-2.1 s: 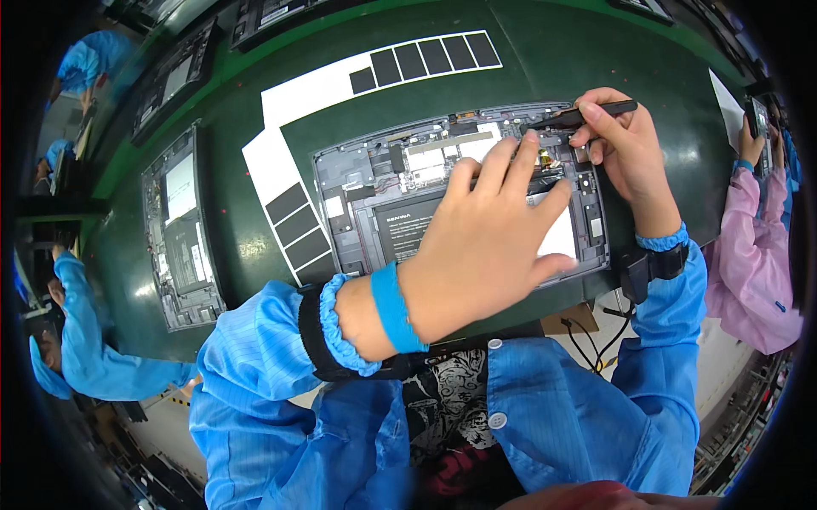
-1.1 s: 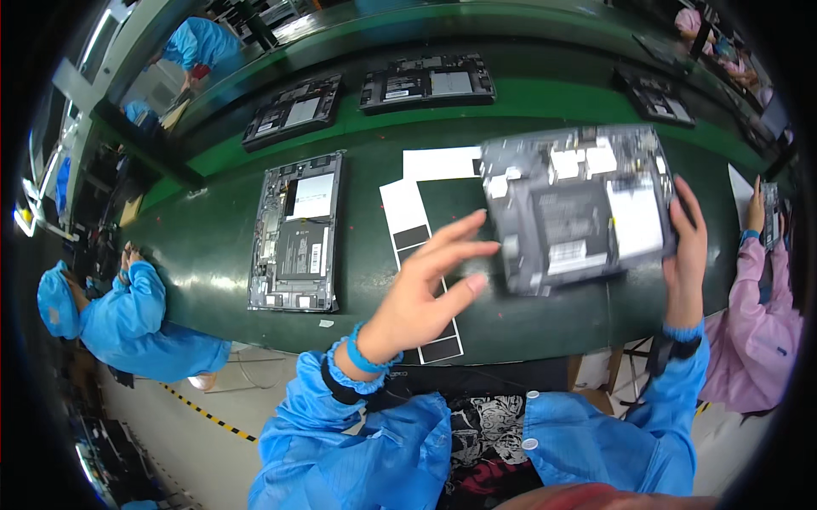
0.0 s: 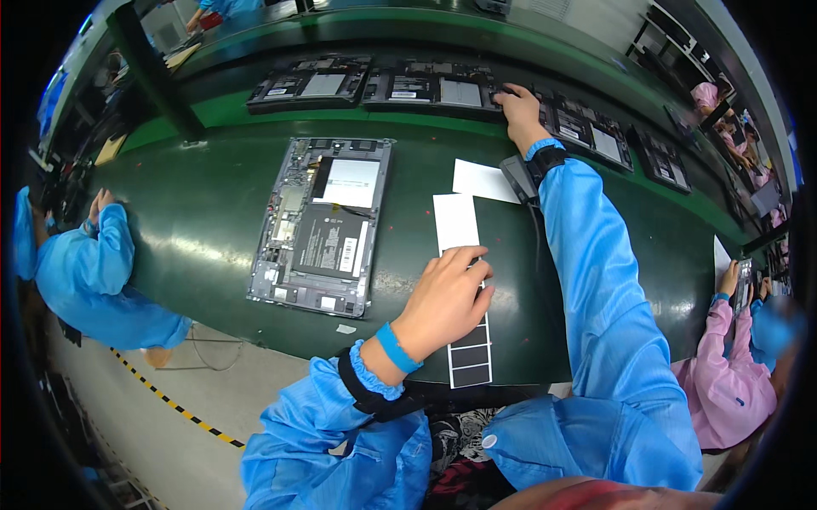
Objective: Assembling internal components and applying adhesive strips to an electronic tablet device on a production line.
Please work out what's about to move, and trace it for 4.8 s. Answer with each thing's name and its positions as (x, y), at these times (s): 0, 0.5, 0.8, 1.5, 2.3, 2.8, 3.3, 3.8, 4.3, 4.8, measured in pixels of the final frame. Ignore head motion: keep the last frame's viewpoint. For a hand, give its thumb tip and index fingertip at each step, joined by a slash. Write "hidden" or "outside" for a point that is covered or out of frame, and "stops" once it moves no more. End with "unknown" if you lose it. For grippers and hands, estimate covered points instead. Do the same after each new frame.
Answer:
open tablet with exposed battery: (434, 89) (447, 74) (569, 165) (542, 296) stops
black tweezers: hidden hidden hidden (581, 171) (561, 178) (582, 171) (610, 236) (605, 244) (603, 242) (621, 236)
left hand: (488, 289)/(486, 277) (479, 283)/(480, 271) (460, 277)/(468, 248) (528, 217)/(517, 195) (537, 223)/(519, 192) (534, 218)/(517, 191) (564, 244)/(547, 244) (566, 244)/(550, 250) (565, 244)/(549, 247) (559, 244)/(530, 248)
right hand: (494, 95)/(500, 84) (513, 60)/(525, 50) (656, 200)/(655, 181) (583, 155)/(567, 161) (553, 173)/(551, 178) (579, 163)/(570, 163) (614, 227)/(601, 225) (605, 235)/(597, 233) (601, 236)/(593, 233) (623, 228)/(614, 222)

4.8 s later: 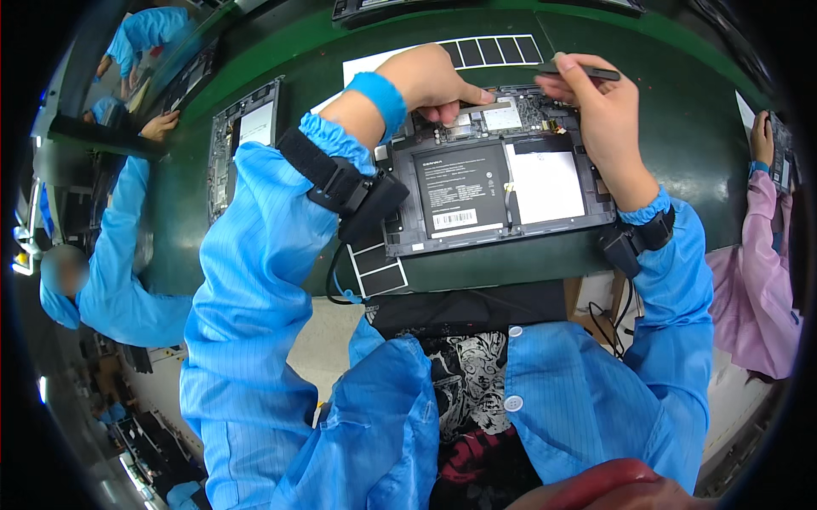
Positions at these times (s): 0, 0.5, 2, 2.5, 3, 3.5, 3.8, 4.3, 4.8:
black tweezers: (572, 70) (531, 58) (369, 103) (475, 53) (503, 80) (500, 80) (500, 80) (494, 74) (357, 107)
white sheet of black adhesive pads: (364, 223) (354, 189) (346, 191) stops
left hand: (492, 101)/(450, 116) (367, 196)/(336, 155) (372, 170)/(340, 139) (361, 161)/(344, 137) (451, 215)/(464, 173) (462, 207)/(466, 167) (462, 208)/(468, 168) (472, 194)/(469, 143) (359, 183)/(334, 152)
right hand: (566, 56)/(557, 55) (508, 51)/(498, 52) (358, 110)/(362, 106) (458, 50)/(452, 47) (489, 75)/(482, 80) (490, 71)/(483, 80) (488, 74)/(483, 81) (486, 66)/(481, 65) (345, 108)/(368, 110)

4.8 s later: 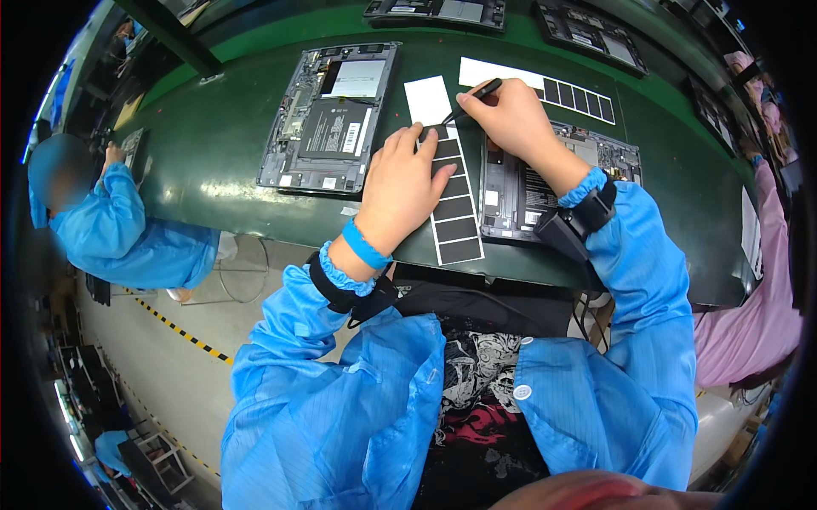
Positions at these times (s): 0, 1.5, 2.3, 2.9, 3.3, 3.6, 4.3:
black tweezers: (471, 101) (596, 100) (638, 158) (637, 161) (635, 159) (637, 151) hidden
left hand: (446, 167)/(432, 131) (444, 154)/(431, 123) (594, 234)/(618, 208) (594, 226)/(609, 201) (594, 234)/(607, 188) (594, 233)/(613, 185) (507, 201)/(493, 145)
right hand: (464, 96)/(476, 107) (590, 94)/(578, 88) (641, 153)/(629, 149) (643, 155)/(635, 151) (639, 152)/(632, 149) (640, 147)/(633, 143) (637, 203)/(642, 183)

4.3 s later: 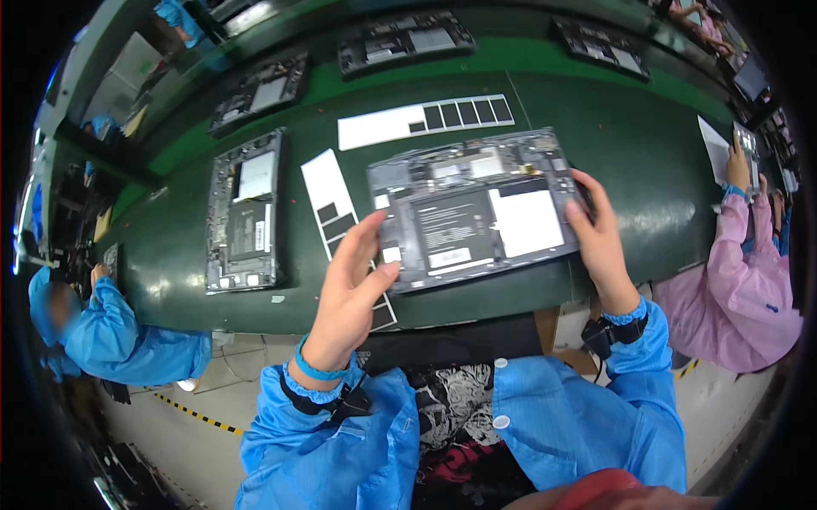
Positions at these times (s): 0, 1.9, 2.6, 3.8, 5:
open tablet with exposed battery: (475, 210) (354, 74) stops
open tablet with exposed battery: (406, 42) (508, 211) (492, 217) stops
black tweezers: hidden hidden (473, 94) (537, 99) (542, 129)
left hand: (399, 263)/(379, 207) (372, 263)/(341, 219) (451, 158)/(427, 127) (441, 142)/(424, 123) (490, 150)/(467, 152)
right hand: (573, 199)/(574, 172) (572, 164)/(578, 134) (456, 84)/(455, 93) (525, 94)/(522, 95) (535, 125)/(535, 127)

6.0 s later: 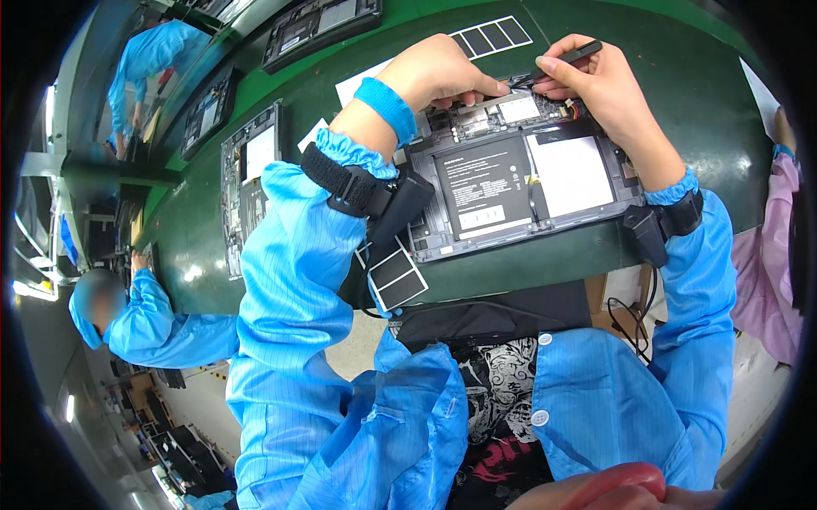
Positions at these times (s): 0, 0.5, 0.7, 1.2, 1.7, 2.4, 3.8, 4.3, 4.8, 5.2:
black tweezers: (559, 62) (583, 52) (570, 47) (358, 130) (356, 138) (508, 70) (508, 69) (366, 110) (360, 132) (351, 131)
left hand: (507, 96)/(478, 97) (436, 106)/(413, 114) (389, 231)/(359, 199) (374, 210)/(335, 181) (380, 214)/(328, 179) (453, 168)/(453, 148) (481, 185)/(460, 129) (382, 209)/(333, 172) (387, 210)/(333, 171) (387, 205)/(334, 170)
right hand: (543, 60)/(544, 63) (580, 37)/(571, 44) (568, 28)/(555, 32) (343, 143)/(357, 132) (343, 150)/(353, 139) (500, 66)/(494, 68) (502, 56)/(491, 54) (348, 116)/(360, 112) (344, 142)/(359, 133) (338, 138)/(342, 134)

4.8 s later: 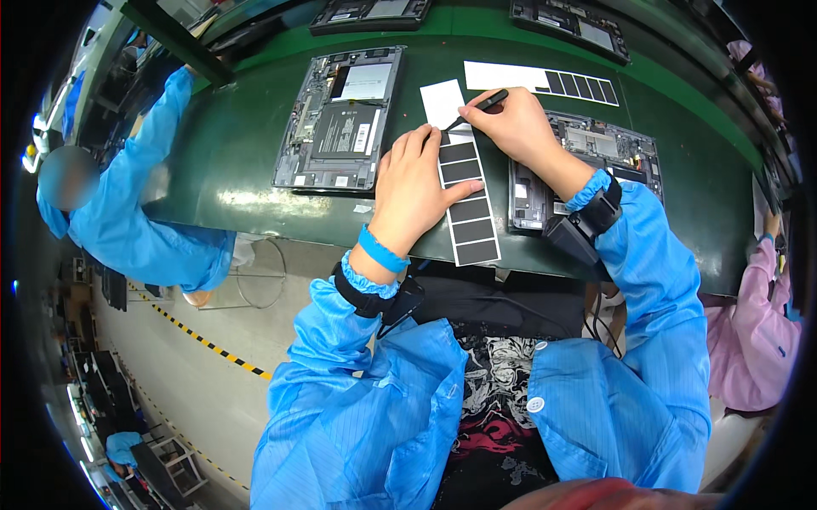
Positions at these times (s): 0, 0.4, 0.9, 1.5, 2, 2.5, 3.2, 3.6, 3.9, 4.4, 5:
open tablet with exposed battery: (585, 176) (585, 176) (585, 176) (585, 176) (585, 176) (585, 176) (606, 158) (630, 62) (625, 49) stops
open tablet with exposed battery: (370, 13) (370, 13) (370, 13) (370, 13) (370, 13) (370, 13) (370, 13) (370, 13) (507, 9) (485, 1) (573, 122)
black tweezers: (477, 108) (482, 103) (662, 136) (660, 153) (658, 152) (657, 152) hidden hidden hidden hidden hidden
white sheet of black adhesive pads: (543, 80) (543, 80) (543, 80) (543, 80) (543, 80) (543, 80) (543, 80) (543, 80) (543, 80) (519, 107) hidden
left hand: (472, 183)/(435, 129) (472, 179)/(434, 129) (622, 187)/(630, 138) (622, 226)/(633, 202) (619, 221)/(629, 201) (615, 215)/(627, 165) (546, 158)/(532, 152) (496, 15)/(490, 19) (456, 5)/(443, 11) outside (465, 109)/(475, 115)
right hand: (464, 109)/(472, 109) (472, 102)/(469, 101) (663, 129)/(652, 124) (659, 148)/(648, 144) (658, 142)/(648, 139) (654, 142)/(645, 137) (663, 190)/(673, 165) (677, 81)/(678, 79) (664, 63)/(672, 60) (599, 109)/(597, 96) (665, 93)/(649, 88)

